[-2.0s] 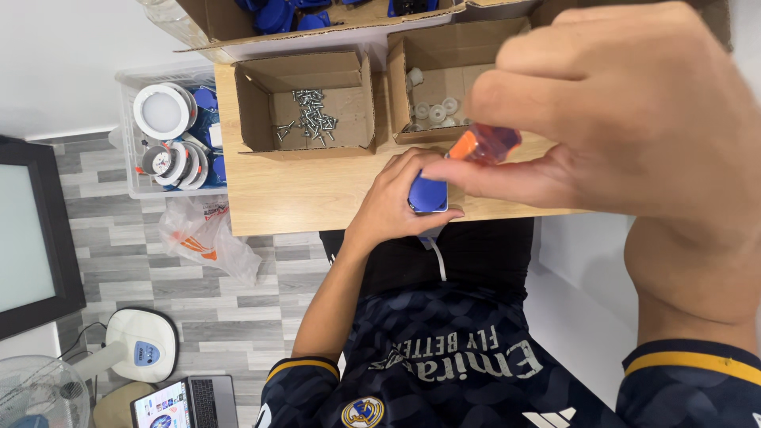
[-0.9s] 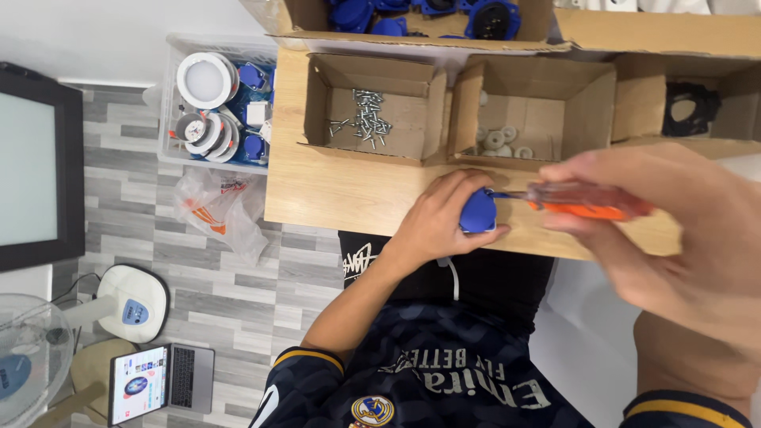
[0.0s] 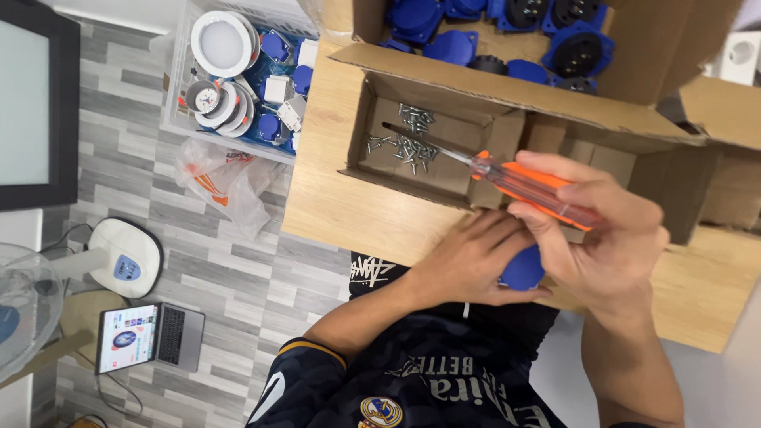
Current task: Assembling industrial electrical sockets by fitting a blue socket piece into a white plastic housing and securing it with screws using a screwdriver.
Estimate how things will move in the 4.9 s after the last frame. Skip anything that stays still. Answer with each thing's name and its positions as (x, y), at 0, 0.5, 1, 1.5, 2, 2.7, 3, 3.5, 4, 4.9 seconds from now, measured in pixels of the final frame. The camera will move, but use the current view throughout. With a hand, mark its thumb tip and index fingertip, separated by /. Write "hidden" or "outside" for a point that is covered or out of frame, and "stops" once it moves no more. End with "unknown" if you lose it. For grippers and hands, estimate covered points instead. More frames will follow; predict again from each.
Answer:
orange-handled screwdriver: (505, 176) (503, 165) (629, 252) (632, 279) (631, 284) (658, 315) (691, 364) outside outside (754, 371)
small silver screw: hidden (399, 106) (450, 150) (477, 175) (466, 174) (481, 204) (492, 257) (552, 371) (609, 375) (591, 335)
left hand: (552, 299)/(542, 237) (547, 298)/(538, 245) (539, 328)/(532, 267) (494, 208)/(481, 180) (474, 194)/(481, 185) (476, 212)/(495, 205) (483, 259)/(499, 252) (501, 310)/(547, 292) (535, 331)/(542, 268) (535, 330)/(553, 276)
right hand: (518, 215)/(559, 212) (514, 204)/(549, 210) (667, 309)/(744, 315) (673, 330)/(734, 343) (674, 337)/(738, 352) (699, 370)/outside (740, 427)/outside outside outside (686, 363)/outside

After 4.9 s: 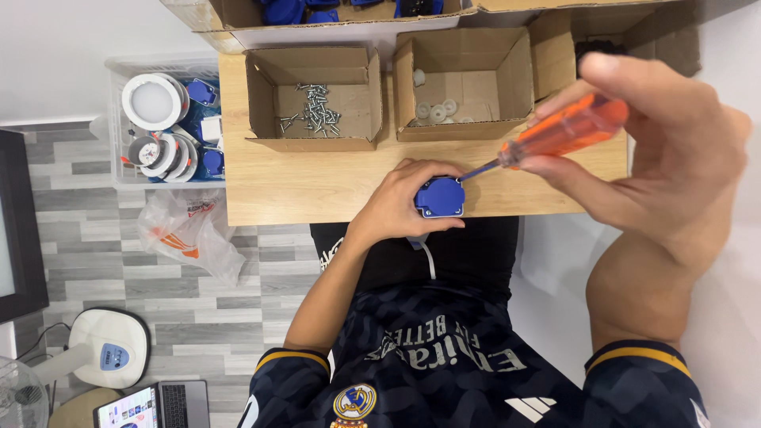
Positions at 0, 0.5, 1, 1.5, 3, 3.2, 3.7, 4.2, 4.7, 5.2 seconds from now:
orange-handled screwdriver: (547, 139) (540, 146) (538, 160) (539, 155) (524, 143) (532, 141) (537, 151) (528, 142) (534, 159) (530, 148)
right hand: (522, 166)/(595, 66) (462, 173)/(551, 97) (527, 183)/(544, 109) (473, 159)/(570, 97) (513, 148)/(547, 93) (562, 154)/(561, 88) (497, 159)/(530, 103) (526, 166)/(535, 74) (477, 161)/(524, 96) (510, 158)/(524, 99)

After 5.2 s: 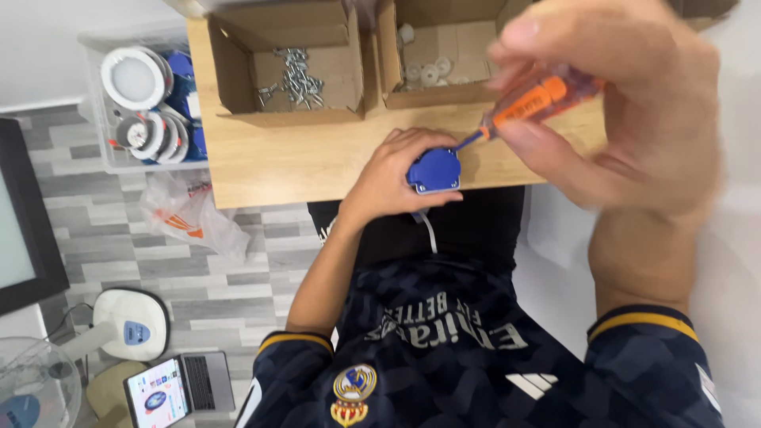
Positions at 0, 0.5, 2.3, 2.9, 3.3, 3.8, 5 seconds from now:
orange-handled screwdriver: (526, 107) (544, 109) (517, 151) (505, 140) (512, 141) (502, 131) (530, 148)
left hand: (463, 208)/(457, 151) (464, 208)/(459, 154) (468, 208)/(458, 158) (469, 208)/(459, 156) (467, 203)/(458, 158) (469, 205)/(459, 156) (449, 196)/(453, 153)
right hand: (503, 120)/(518, 45) (469, 141)/(551, 40) (518, 165)/(516, 164) (489, 148)/(506, 150) (501, 151)/(522, 168) (459, 134)/(516, 131) (515, 119)/(505, 111)

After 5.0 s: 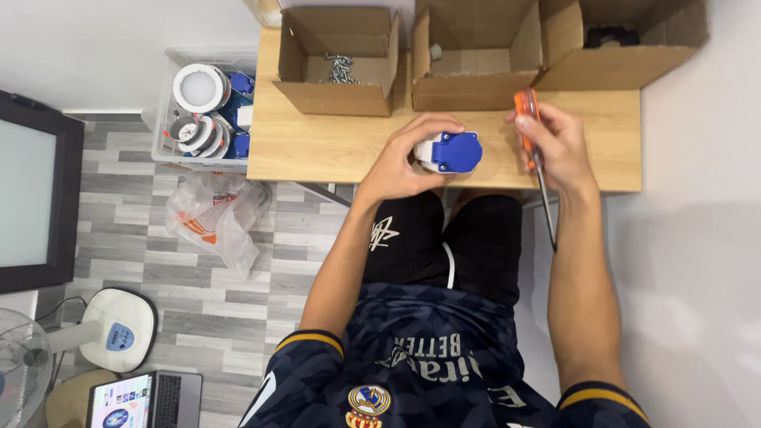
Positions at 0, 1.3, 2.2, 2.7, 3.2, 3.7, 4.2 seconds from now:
blue socket in white housing: (449, 152) (445, 148) (451, 145) (446, 143) (441, 139) (438, 139) (452, 160)
left hand: (458, 184)/(465, 137) (454, 191)/(452, 121) (464, 170)/(462, 131) (465, 183)/(454, 124) (458, 170)/(440, 119) (449, 176)/(452, 121) (462, 211)/(476, 150)

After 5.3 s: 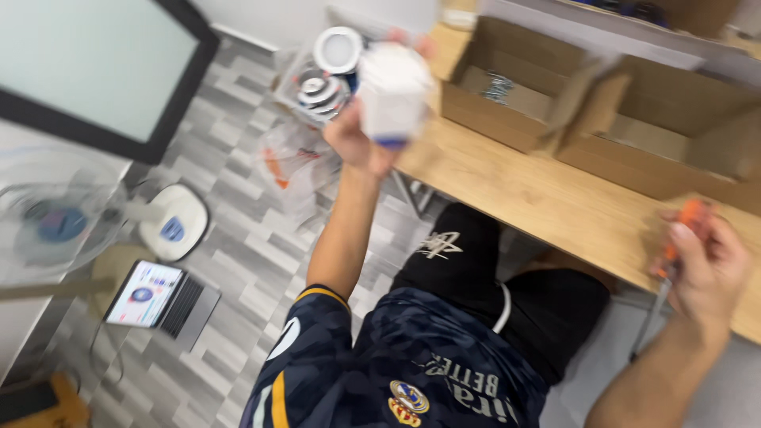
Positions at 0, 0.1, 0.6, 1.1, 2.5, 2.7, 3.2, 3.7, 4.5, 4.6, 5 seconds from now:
orange-handled screwdriver: (669, 267) (670, 267) (662, 262) (663, 259) (600, 206) (599, 206) (598, 201) (606, 193) (600, 195) stops
blue socket in white housing: (392, 95) (326, 67) (332, 128) hidden hidden hidden hidden hidden hidden hidden hidden
blue socket piece with black terminal back: hidden hidden hidden hidden hidden hidden outside (617, 131) (553, 207) stops
left hand: (364, 116)/(395, 47) (309, 82)/(332, 32) (321, 121)/(329, 112) (319, 69)/(318, 65) (598, 38)/outside (584, 34)/outside outside (606, 186)/(614, 119) (525, 257)/(523, 238) (479, 250)/(477, 242) (470, 217)/(472, 211)
right hand: (678, 231)/(677, 227) (677, 231)/(675, 226) (672, 227)/(671, 227) (673, 224)/(668, 226) (617, 237)/(629, 225) (615, 236)/(629, 224) (617, 231)/(630, 218) (623, 223)/(632, 218) outside outside outside

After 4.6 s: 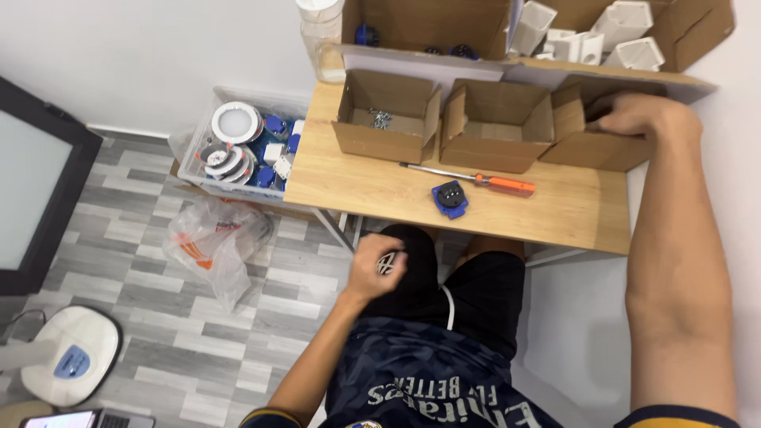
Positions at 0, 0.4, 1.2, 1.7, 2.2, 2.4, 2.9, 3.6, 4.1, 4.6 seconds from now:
black square gasket: hidden hidden hidden hidden hidden hidden hidden (610, 144) (534, 219) (509, 217)
left hand: (405, 255)/(402, 249) (393, 234)/(395, 231) (406, 274)/(405, 245) (401, 270)/(405, 250) (406, 281)/(401, 244) (403, 270)/(403, 245) (402, 274)/(397, 246) (367, 263)/(362, 255) (424, 232)/(416, 223) (463, 235)/(452, 184)
right hand: (596, 131)/(588, 122) (587, 137)/(600, 118) (582, 139)/(590, 133) (576, 140)/(593, 132) (582, 144)/(588, 134) (581, 143)/(578, 136) (608, 120)/(598, 105) (620, 138)/(630, 129) (548, 217)/(550, 212) (522, 227)/(524, 219)

